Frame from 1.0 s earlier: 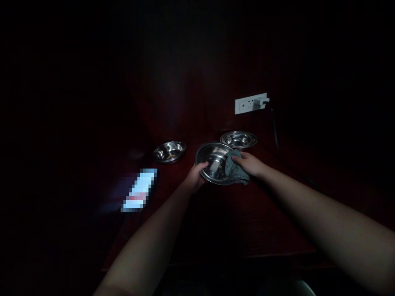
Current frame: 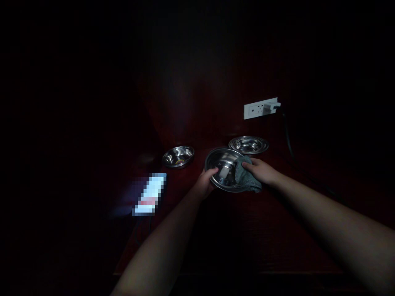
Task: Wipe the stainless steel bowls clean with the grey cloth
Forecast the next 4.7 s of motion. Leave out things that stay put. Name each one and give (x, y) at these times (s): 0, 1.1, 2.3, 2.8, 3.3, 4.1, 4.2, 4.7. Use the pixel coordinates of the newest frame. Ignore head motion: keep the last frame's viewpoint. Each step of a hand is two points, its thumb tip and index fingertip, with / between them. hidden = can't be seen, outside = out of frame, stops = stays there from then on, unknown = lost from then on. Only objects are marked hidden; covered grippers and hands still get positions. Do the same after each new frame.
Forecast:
left hand: (218, 169)/(220, 165) (217, 166)/(225, 165) (217, 165)/(216, 159) (216, 165)/(218, 160) (215, 165)/(214, 158) stops

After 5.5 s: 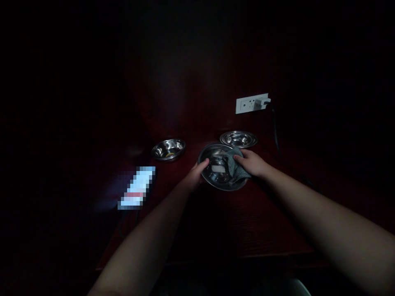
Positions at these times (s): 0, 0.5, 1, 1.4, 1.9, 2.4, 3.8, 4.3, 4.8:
left hand: (209, 159)/(211, 156) (206, 157)/(214, 157) (208, 158)/(210, 153) (206, 157)/(215, 157) (206, 158)/(217, 160) (204, 158)/(216, 159) (199, 153)/(215, 155) (199, 154)/(212, 154) (202, 156)/(212, 157)

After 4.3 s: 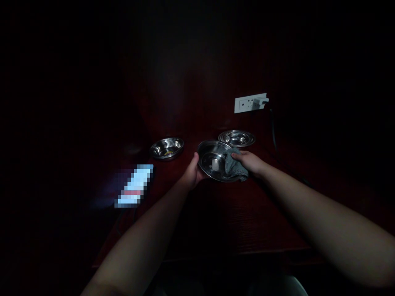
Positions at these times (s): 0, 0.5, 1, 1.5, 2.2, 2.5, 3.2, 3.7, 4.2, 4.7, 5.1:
grey cloth: (235, 165) (235, 167) (235, 165) (236, 167) (237, 167) (236, 166) (236, 168) (236, 168) (235, 167) (241, 169) (242, 169)

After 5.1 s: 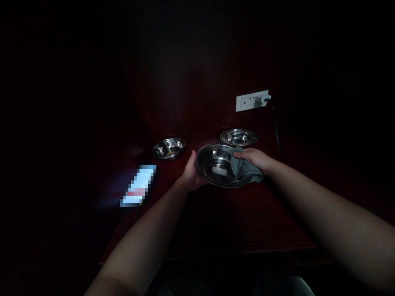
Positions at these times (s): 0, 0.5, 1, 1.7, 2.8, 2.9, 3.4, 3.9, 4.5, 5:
stainless steel bowl: (221, 166) (217, 159) (218, 159) (217, 158) (217, 158) (217, 159) (217, 159) (217, 159) (217, 158) (219, 161)
left hand: (194, 151)/(215, 156) (210, 159)/(213, 156) stops

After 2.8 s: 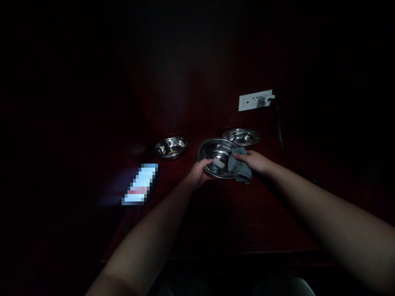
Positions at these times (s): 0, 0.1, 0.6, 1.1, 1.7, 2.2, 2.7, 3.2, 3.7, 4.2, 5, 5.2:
stainless steel bowl: (219, 159) (218, 159) (219, 159) (219, 159) (219, 158) (221, 162) (224, 167) (220, 157) (220, 160) (225, 165) (225, 165) (223, 160)
left hand: (212, 160)/(216, 157) (212, 160)/(216, 157) (212, 159)/(215, 156) (212, 159)/(216, 156) (212, 159)/(216, 156) (210, 160)/(217, 161) (206, 158)/(217, 163) (213, 159)/(208, 150) (207, 155)/(214, 155) (203, 153)/(218, 157) (203, 153)/(218, 155) (203, 152)/(215, 153)

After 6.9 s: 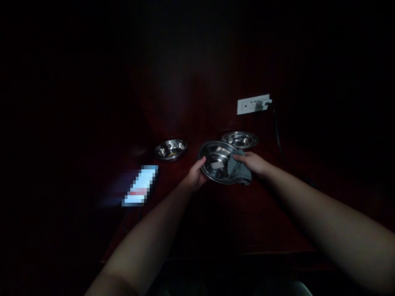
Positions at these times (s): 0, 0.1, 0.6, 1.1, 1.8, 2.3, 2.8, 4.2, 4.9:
stainless steel bowl: (221, 162) (221, 162) (222, 162) (222, 162) (223, 162) (223, 163) (224, 164) (221, 160) (225, 170)
grey cloth: (238, 168) (238, 167) (241, 167) (241, 167) (242, 168) (241, 169) (241, 168) (239, 167) (245, 174)
left hand: (206, 157)/(217, 156) (206, 157)/(216, 156) (211, 159)/(214, 154) (211, 159)/(216, 154) (208, 157)/(219, 156) (206, 156)/(220, 157) (207, 156)/(219, 157) (211, 159)/(208, 150) (208, 161)/(216, 164)

